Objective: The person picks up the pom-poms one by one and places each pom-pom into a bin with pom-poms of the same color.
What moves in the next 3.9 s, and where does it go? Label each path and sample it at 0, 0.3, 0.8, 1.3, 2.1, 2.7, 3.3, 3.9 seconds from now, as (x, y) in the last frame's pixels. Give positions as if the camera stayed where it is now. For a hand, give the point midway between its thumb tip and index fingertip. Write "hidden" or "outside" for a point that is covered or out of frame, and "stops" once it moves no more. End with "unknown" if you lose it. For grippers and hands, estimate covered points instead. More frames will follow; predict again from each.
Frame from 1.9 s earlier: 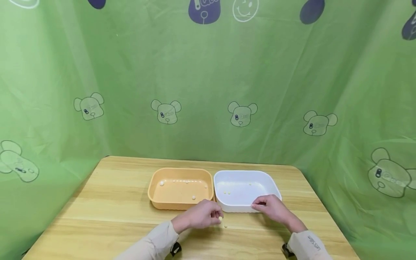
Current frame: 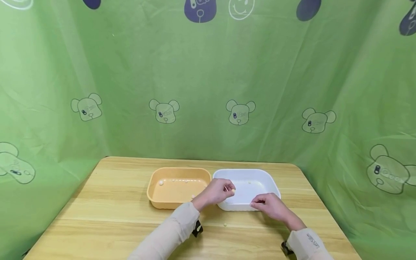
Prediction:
left hand: (244, 191) (246, 190) (245, 191) (246, 190) (237, 191) (231, 207) (235, 219) (237, 224)

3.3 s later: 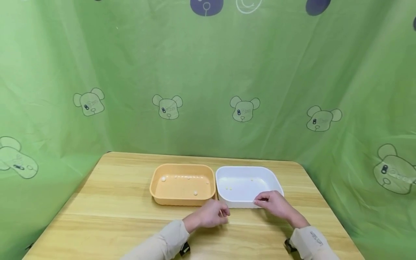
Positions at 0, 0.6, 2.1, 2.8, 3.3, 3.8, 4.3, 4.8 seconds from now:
tiny pale yellow pom-pom: hidden hidden (229, 226) (230, 228) (230, 213) (231, 199) (231, 185) (234, 182)
left hand: (238, 217) (241, 221) (240, 227) (239, 228) (245, 225) (243, 199) (242, 185) (244, 182)

